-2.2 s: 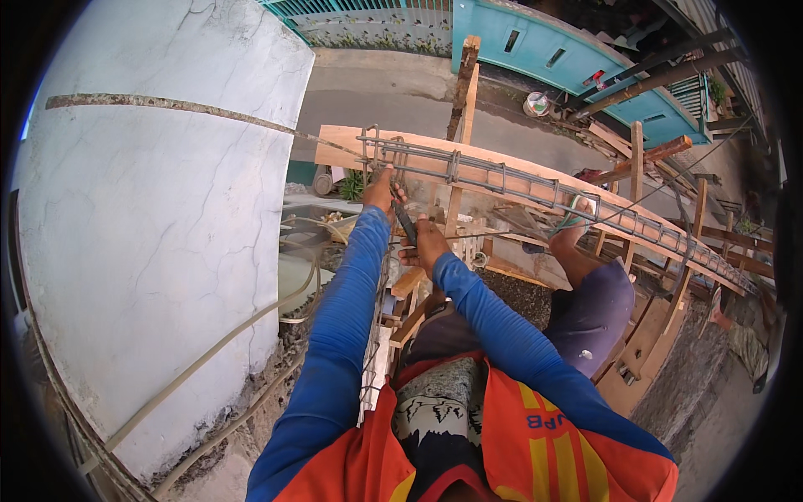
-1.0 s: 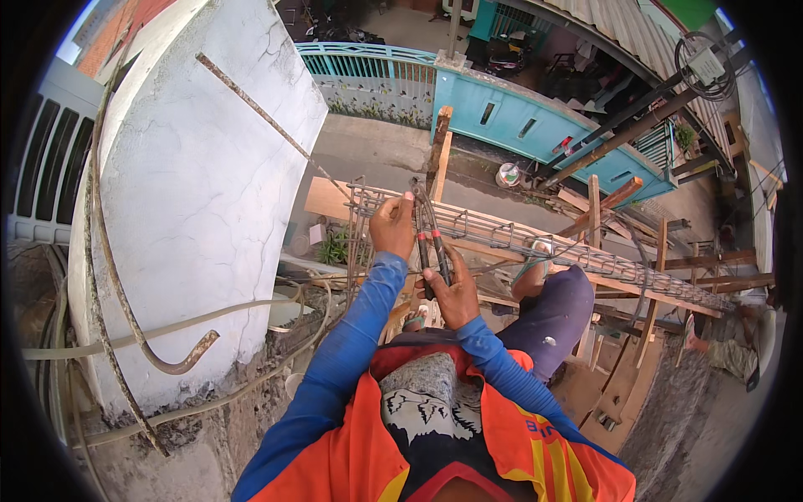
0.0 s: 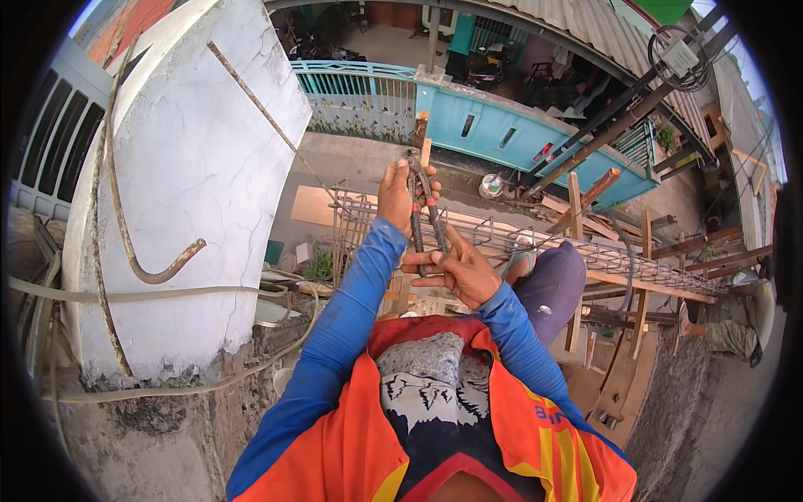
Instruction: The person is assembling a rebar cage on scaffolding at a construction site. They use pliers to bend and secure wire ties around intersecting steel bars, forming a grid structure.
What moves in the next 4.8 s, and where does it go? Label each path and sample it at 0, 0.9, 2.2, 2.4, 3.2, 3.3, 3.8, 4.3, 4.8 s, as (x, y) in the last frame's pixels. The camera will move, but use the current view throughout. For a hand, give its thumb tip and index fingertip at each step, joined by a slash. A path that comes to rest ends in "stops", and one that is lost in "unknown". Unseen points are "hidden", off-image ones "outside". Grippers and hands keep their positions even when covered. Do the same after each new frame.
black pliers with red bands: (424, 207) (420, 201) (399, 192) (395, 194) (379, 173) (382, 177) (383, 186) (382, 189) (366, 192)
left hand: (404, 159)/(415, 167) (386, 164)/(407, 166) (361, 148)/(376, 152) (359, 149)/(374, 153) (334, 139)/(360, 137) (338, 135)/(365, 134) (348, 142)/(379, 146) (354, 140)/(375, 145) (347, 143)/(359, 144)
right hand: (434, 253)/(428, 222) (475, 230)/(462, 232) (438, 241)/(416, 222) (436, 233)/(428, 214) (445, 195)/(431, 175) (433, 194)/(420, 171) (424, 203)/(410, 175) (427, 188)/(425, 163) (444, 214)/(451, 193)

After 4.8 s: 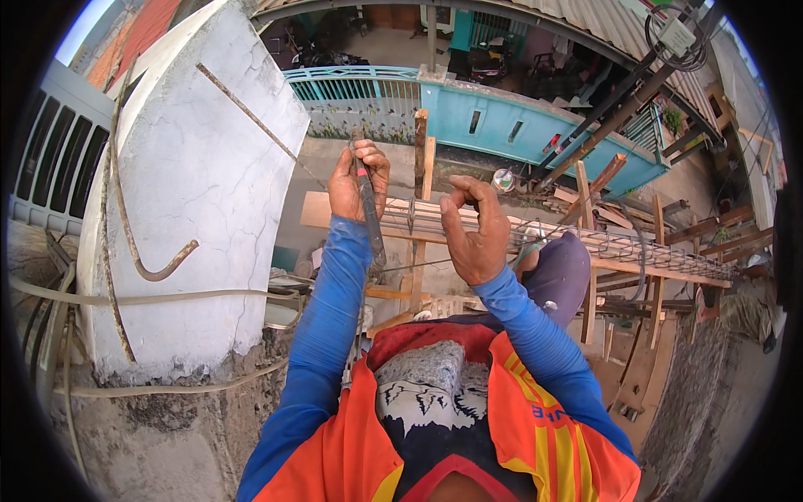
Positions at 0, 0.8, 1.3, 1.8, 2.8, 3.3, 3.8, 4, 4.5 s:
black pliers with red bands: (366, 191) (378, 184) (357, 151) (362, 157) (377, 160) (382, 170) (381, 164) (376, 166) (374, 194)
left hand: (345, 145)/(356, 145) (331, 154)/(341, 149) (300, 139)/(315, 128) (309, 137)/(315, 133) (323, 142)/(328, 135) (346, 134)/(351, 136) (331, 140)/(337, 144) (320, 140)/(333, 135) (326, 134)/(349, 124)
right hand: (440, 208)/(446, 187) (451, 223)/(448, 214) (455, 280)/(453, 266) (467, 202)/(481, 174) (415, 174)/(435, 155) (417, 173)/(418, 166) (447, 200)/(461, 179) (448, 228)/(452, 219) (425, 210)/(419, 199)

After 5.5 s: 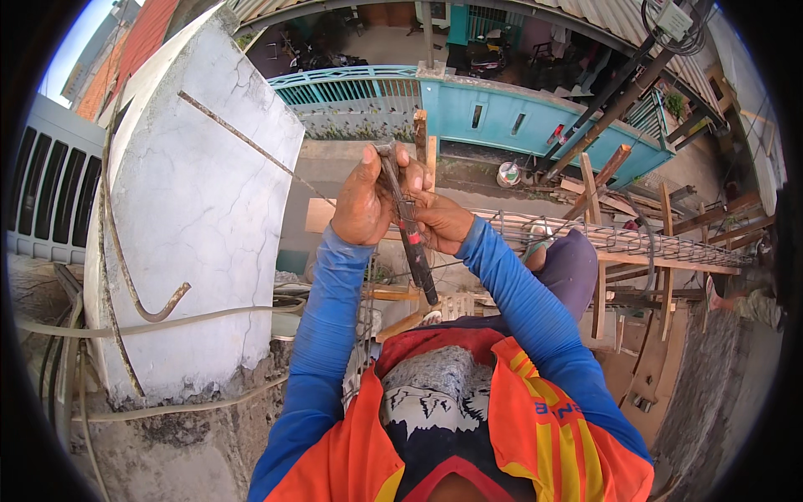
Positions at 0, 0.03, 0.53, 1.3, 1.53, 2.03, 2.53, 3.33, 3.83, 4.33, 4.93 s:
black pliers with red bands: (409, 228) (413, 232) (402, 190) (376, 177) (336, 185) (353, 186) (346, 184) (361, 165) (343, 180) (352, 207) (370, 269)
left hand: (359, 150)/(397, 165) (374, 149)/(410, 164) (386, 151)/(405, 156) (320, 134)/(347, 131) (281, 143)/(307, 139) (300, 136)/(325, 135) (282, 137)/(312, 135) (301, 127)/(319, 128) (290, 140)/(316, 132) (302, 165)/(321, 161) (328, 224)/(353, 216)
right hand: (398, 210)/(389, 205) (395, 218)/(385, 212) (415, 209)/(408, 189) (429, 332)/(431, 352) (540, 251)/(541, 271) (410, 180)/(415, 152) (433, 189)/(431, 187) (414, 205)/(399, 188) (472, 224)/(470, 202) (495, 190)/(503, 164) (434, 265)/(425, 244)

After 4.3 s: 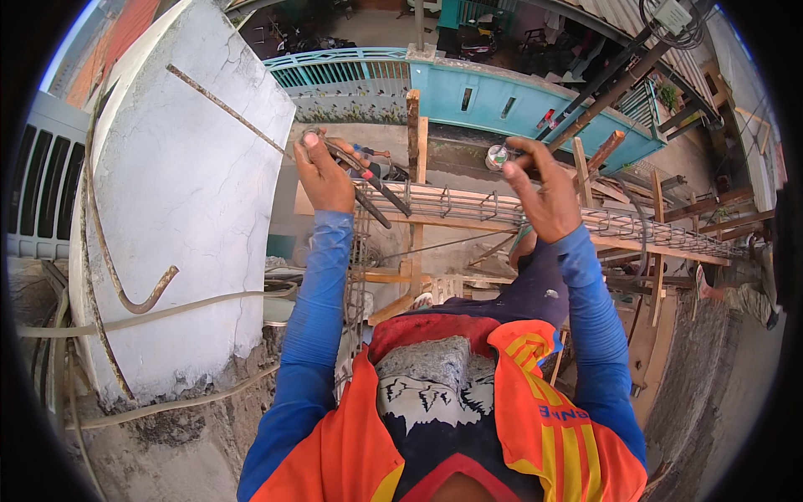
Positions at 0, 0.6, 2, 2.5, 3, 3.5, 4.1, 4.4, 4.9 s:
black pliers with red bands: (358, 179) (371, 248) (494, 186) (471, 205) (469, 213) (463, 214) stops
thin tie wire: hidden hidden hidden hidden hidden (292, 225) (290, 199) (296, 215) (280, 208)
left hand: (307, 134)/(326, 131) (329, 198)/(354, 191) (339, 229)/(357, 234) (308, 218)/(325, 217) (296, 212)/(319, 212) (287, 220)/(298, 228) (285, 198)/(299, 206) (280, 215)/(290, 219) (279, 207)/(296, 212)
right hand: (506, 169)/(514, 143) (437, 244)/(427, 222) (503, 179)/(499, 161) (470, 206)/(474, 205) (477, 206)/(486, 193) (394, 260)/(392, 280) (424, 267)/(430, 275) (447, 215)/(448, 228) (438, 286)/(442, 292)

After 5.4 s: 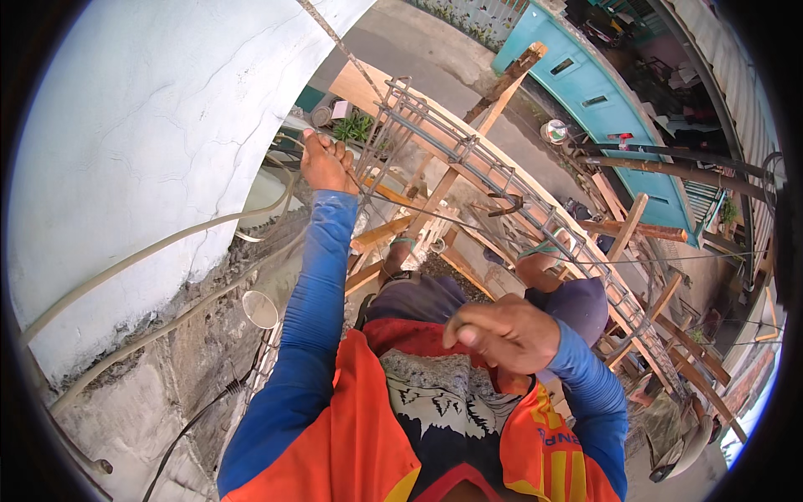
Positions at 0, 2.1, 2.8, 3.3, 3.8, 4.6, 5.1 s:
left hand: (306, 131)/(324, 142) (395, 176)/(390, 159) (389, 170)/(385, 161) (391, 171)/(384, 159) (392, 171)/(385, 160) (374, 157)/(371, 144) (359, 97)/(360, 94)
right hand: (473, 320)/(462, 329) (472, 181)/(469, 171) (470, 175)/(469, 166) (473, 173)/(471, 167) (460, 177)/(459, 169) (427, 128)/(421, 111) (423, 115)/(427, 109)

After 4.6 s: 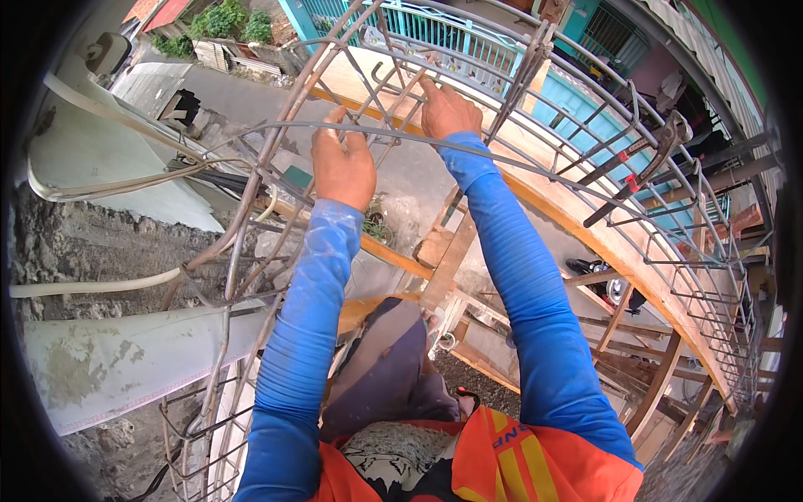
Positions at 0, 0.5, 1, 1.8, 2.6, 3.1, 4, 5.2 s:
thin tie wire: hidden hidden hidden (399, 81) (398, 92) (396, 93) (410, 180) (405, 94)
left hand: (346, 130)/(341, 113) (330, 80)/(333, 84) (383, 67)/(383, 75) (379, 74)/(380, 87) (366, 71)/(369, 84) (357, 68)/(361, 75) (409, 178)/(410, 172) (417, 106)/(397, 99)
right hand: (436, 103)/(424, 79) (427, 88)/(432, 82) (423, 95)/(420, 85) (433, 95)/(433, 89) (438, 100)/(434, 93) (436, 114)/(437, 111) (458, 104)/(461, 91) (415, 93)/(407, 84)

